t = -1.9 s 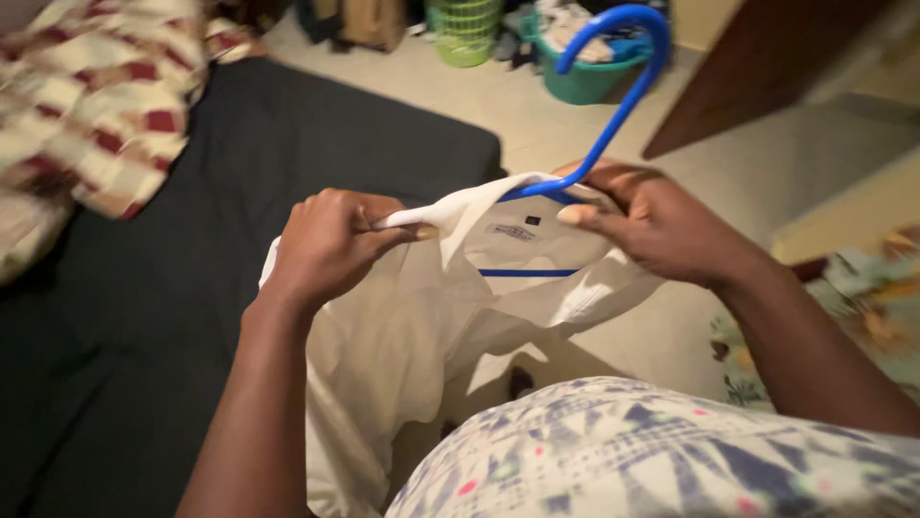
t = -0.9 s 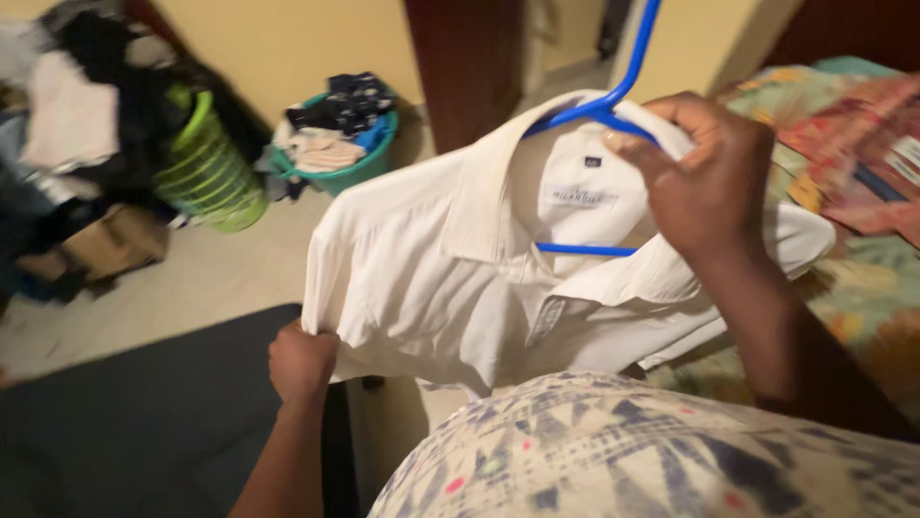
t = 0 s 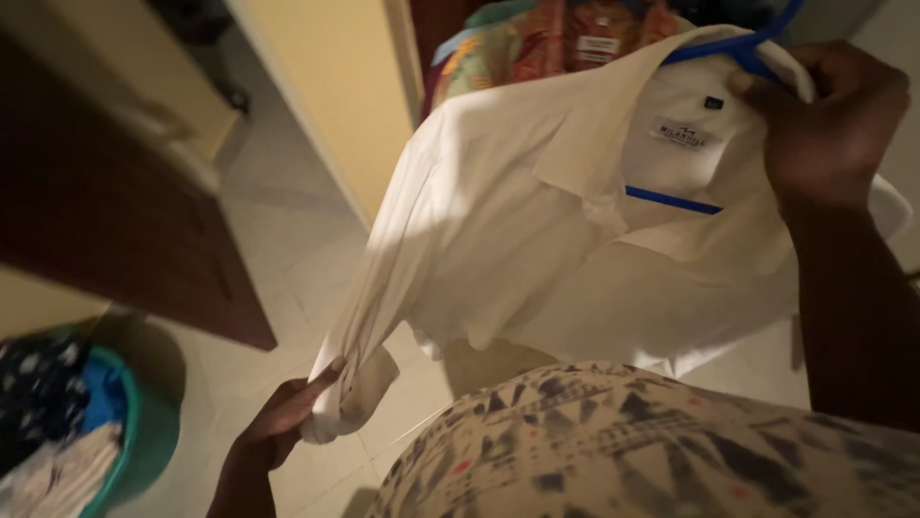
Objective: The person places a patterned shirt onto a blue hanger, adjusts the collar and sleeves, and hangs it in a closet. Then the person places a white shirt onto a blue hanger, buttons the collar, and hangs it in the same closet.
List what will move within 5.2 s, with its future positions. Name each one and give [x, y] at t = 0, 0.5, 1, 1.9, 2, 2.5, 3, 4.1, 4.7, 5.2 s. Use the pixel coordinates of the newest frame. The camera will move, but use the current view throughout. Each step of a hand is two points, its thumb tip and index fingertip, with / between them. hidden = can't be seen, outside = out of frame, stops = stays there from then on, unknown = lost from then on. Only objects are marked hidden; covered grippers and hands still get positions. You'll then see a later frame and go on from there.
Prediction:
white long-sleeved shirt: [589, 259] [662, 221] [616, 184] [647, 191] [654, 187] [667, 200] [688, 198] [674, 202] [660, 194] [658, 197]
blue plastic hanger: [740, 48] outside outside outside outside outside outside outside stops
left hand: [333, 361]/[337, 385] [440, 342]/[449, 349] [470, 91]/[458, 91] outside outside outside outside [723, 64]/[726, 64] [720, 84]/[724, 77] [686, 114]/[668, 109]
right hand: [745, 88]/[768, 77] outside [760, 9]/outside [805, 68]/[828, 61] [803, 65]/[825, 57] [860, 90]/[862, 85] [860, 72]/[866, 67] outside [878, 154]/[918, 143] [774, 195]/[781, 218]

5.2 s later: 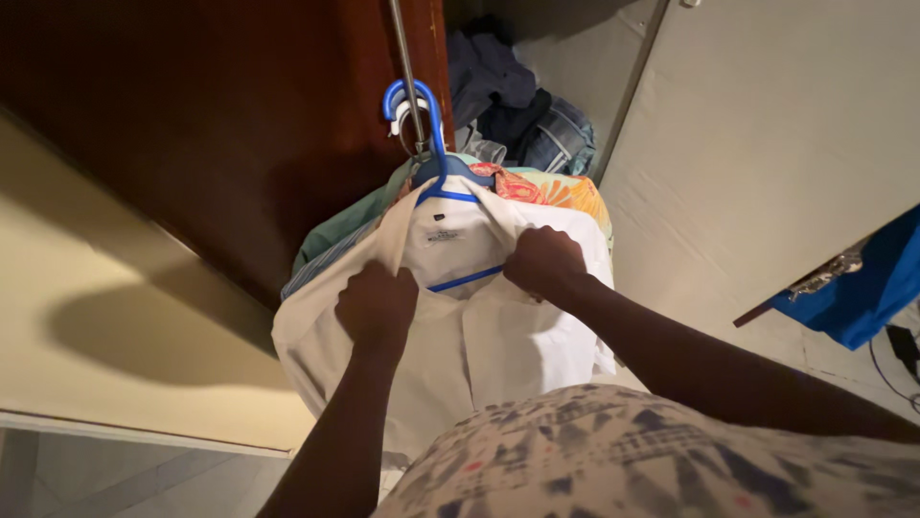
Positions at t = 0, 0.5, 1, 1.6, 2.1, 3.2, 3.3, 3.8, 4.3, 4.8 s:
white long-sleeved shirt: [460, 334] [458, 319] [464, 335] [433, 348] [438, 343] [415, 330] [416, 330] [446, 321] [461, 368] [476, 413]
left hand: [397, 273]/[381, 283] [441, 288]/[418, 274] [478, 318]/[466, 304] [501, 370]/[512, 378] [477, 382]/[473, 379] [309, 302]/[279, 299] [339, 252]/[292, 224] [351, 285]/[309, 242] [354, 479]/[335, 494] outside
right hand: [510, 259]/[525, 264] [490, 279]/[503, 262] [477, 292]/[485, 310] [484, 362]/[507, 358] [497, 382]/[518, 374] [511, 196]/[515, 176] [457, 209]/[471, 153] [537, 218]/[549, 175] [620, 359]/[650, 345] [683, 503]/[699, 487]

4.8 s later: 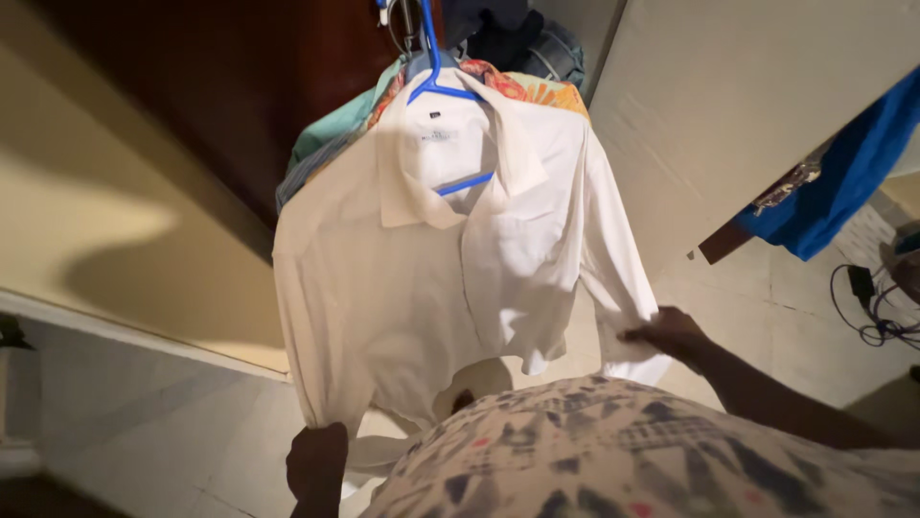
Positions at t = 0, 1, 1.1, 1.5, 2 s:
white long-sleeved shirt: [453, 266] [434, 200] [437, 194] [462, 101] [453, 73]
left hand: [332, 437]/[328, 444] [328, 510]/[325, 499] [329, 490]/[325, 482] [430, 312]/[439, 306] [459, 351]/[449, 362]
right hand: [623, 340]/[640, 332] [633, 426]/[649, 426] [630, 414]/[641, 421] [584, 318]/[570, 301] [595, 314]/[597, 306]

